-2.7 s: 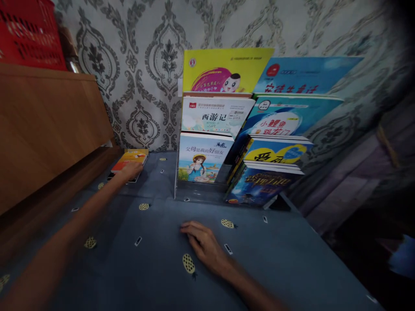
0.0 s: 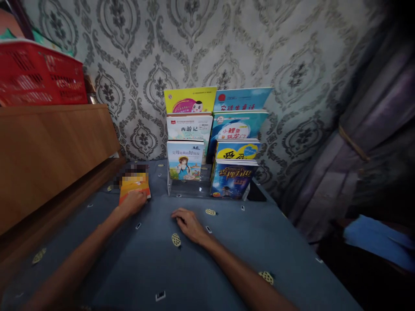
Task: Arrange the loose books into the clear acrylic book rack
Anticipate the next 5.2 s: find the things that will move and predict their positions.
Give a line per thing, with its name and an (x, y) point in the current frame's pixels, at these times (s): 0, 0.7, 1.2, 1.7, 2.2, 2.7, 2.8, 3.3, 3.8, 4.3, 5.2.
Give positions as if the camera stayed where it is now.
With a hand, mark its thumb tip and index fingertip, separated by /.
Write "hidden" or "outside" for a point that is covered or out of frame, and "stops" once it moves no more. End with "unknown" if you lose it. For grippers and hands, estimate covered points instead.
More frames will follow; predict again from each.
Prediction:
orange and yellow paperback book: (135, 188) (141, 207) (143, 215) (147, 223) (155, 227) (167, 222) (166, 221) (169, 222) (179, 236) (182, 238) (183, 238)
left hand: (142, 201)/(144, 200) (144, 188)/(143, 188) (145, 193)/(145, 190) (148, 198)/(148, 198) (148, 204)/(149, 198) (155, 206)/(149, 207) (153, 206)/(149, 206) (156, 204)/(153, 204) (173, 206)/(172, 204) (195, 208)/(192, 207) (172, 212)/(177, 212)
right hand: (178, 218)/(169, 220) (180, 219)/(170, 220) (179, 220)/(170, 219) (175, 215)/(170, 211) (178, 213)/(173, 215) (177, 216)/(175, 219) (176, 217)/(173, 215) (179, 219)/(177, 213) (192, 237)/(191, 229) (197, 254)/(195, 248) (176, 221)/(173, 208)

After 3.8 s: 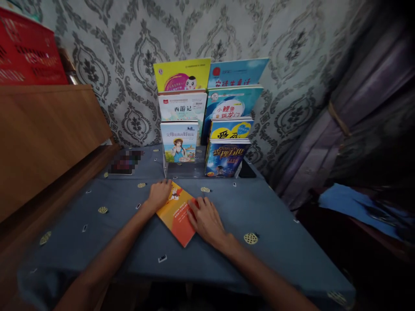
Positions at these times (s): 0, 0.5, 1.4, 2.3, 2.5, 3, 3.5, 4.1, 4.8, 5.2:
left hand: (170, 186)/(170, 185) (191, 187)/(189, 186) (170, 192)/(174, 192) (173, 195)/(175, 192) (177, 197)/(176, 191) (177, 197)/(178, 189) (186, 191)/(189, 187) (187, 191)/(192, 185) (191, 194)/(195, 188) (197, 204)/(200, 197)
right hand: (189, 211)/(188, 205) (194, 224)/(192, 220) (174, 199)/(170, 188) (180, 199)/(180, 188) (181, 198)/(180, 188) (182, 197)/(183, 188) (191, 194)/(184, 186) (195, 194)/(189, 185) (199, 191)/(193, 182) (200, 191)/(193, 182)

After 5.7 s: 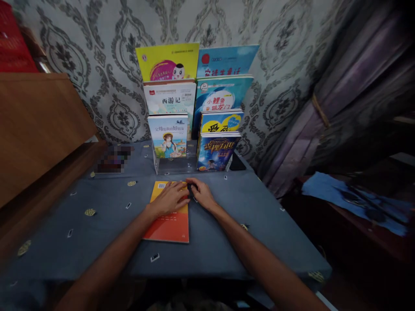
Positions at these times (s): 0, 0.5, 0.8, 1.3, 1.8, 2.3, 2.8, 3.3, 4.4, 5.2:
orange and yellow paperback book: (169, 209) (168, 209) (169, 209) (169, 201) (170, 193) stops
left hand: (188, 200)/(190, 196) (188, 202)/(191, 195) (187, 251)/(194, 215) (187, 234)/(192, 208) (189, 221)/(191, 198) (189, 219)/(188, 198) (184, 217)/(189, 205) (177, 221)/(187, 213) (165, 228)/(176, 219) (157, 225)/(166, 216)
right hand: (192, 186)/(184, 180) (191, 187)/(183, 180) (191, 187)/(184, 180) (191, 186)/(185, 177) (190, 187)/(183, 178) (188, 188)/(179, 182) (187, 189)/(179, 182) (187, 204)/(179, 198) (191, 213)/(181, 211) (191, 215)/(182, 214)

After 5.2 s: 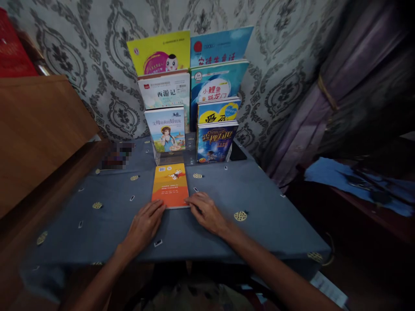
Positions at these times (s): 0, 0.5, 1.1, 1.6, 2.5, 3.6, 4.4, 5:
orange and yellow paperback book: (171, 185) (171, 185) (176, 226) (177, 228) (173, 175) (177, 190) stops
left hand: (159, 215)/(167, 206) (162, 214)/(163, 199) (158, 274)/(166, 252) (153, 262)/(164, 242) (161, 174)/(164, 171) (165, 178)/(163, 178) (170, 174)/(171, 169) (170, 174)/(171, 169)
right hand: (191, 204)/(182, 203) (186, 211)/(181, 200) (206, 265)/(192, 252) (207, 263)/(192, 251) (186, 177)/(184, 176) (191, 179)/(188, 181) (180, 177)/(177, 170) (188, 172)/(183, 168)

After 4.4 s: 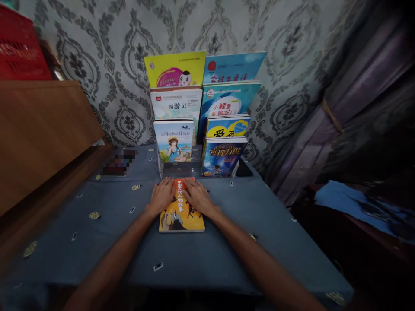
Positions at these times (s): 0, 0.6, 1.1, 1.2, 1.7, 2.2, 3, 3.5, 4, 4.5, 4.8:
left hand: (173, 186)/(174, 180) (173, 187)/(175, 181) (185, 187)/(189, 181) (187, 187)/(191, 181) (188, 187)/(191, 181) (192, 192)/(195, 187) (191, 195)/(194, 190) (192, 196)/(196, 192) (194, 199)/(197, 198) (193, 200)/(196, 200) (194, 200)/(195, 201)
right hand: (183, 191)/(181, 182) (192, 185)/(187, 180) (192, 185)/(185, 178) (192, 185)/(186, 178) (192, 185)/(185, 178) (192, 181)/(186, 178) (191, 186)/(185, 181) stops

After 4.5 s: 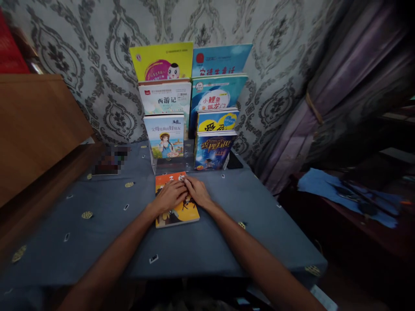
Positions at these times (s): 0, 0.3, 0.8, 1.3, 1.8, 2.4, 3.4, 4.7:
left hand: (187, 193)/(189, 193) (187, 194)/(189, 195) (188, 194)/(191, 194) (188, 195)/(190, 196) (189, 198)/(191, 199) (189, 196)/(190, 198) (190, 199)/(191, 202) (191, 200)/(193, 201)
right hand: (185, 180)/(180, 179) (185, 180)/(180, 179) (187, 179)/(184, 184) (187, 179)/(184, 185) stops

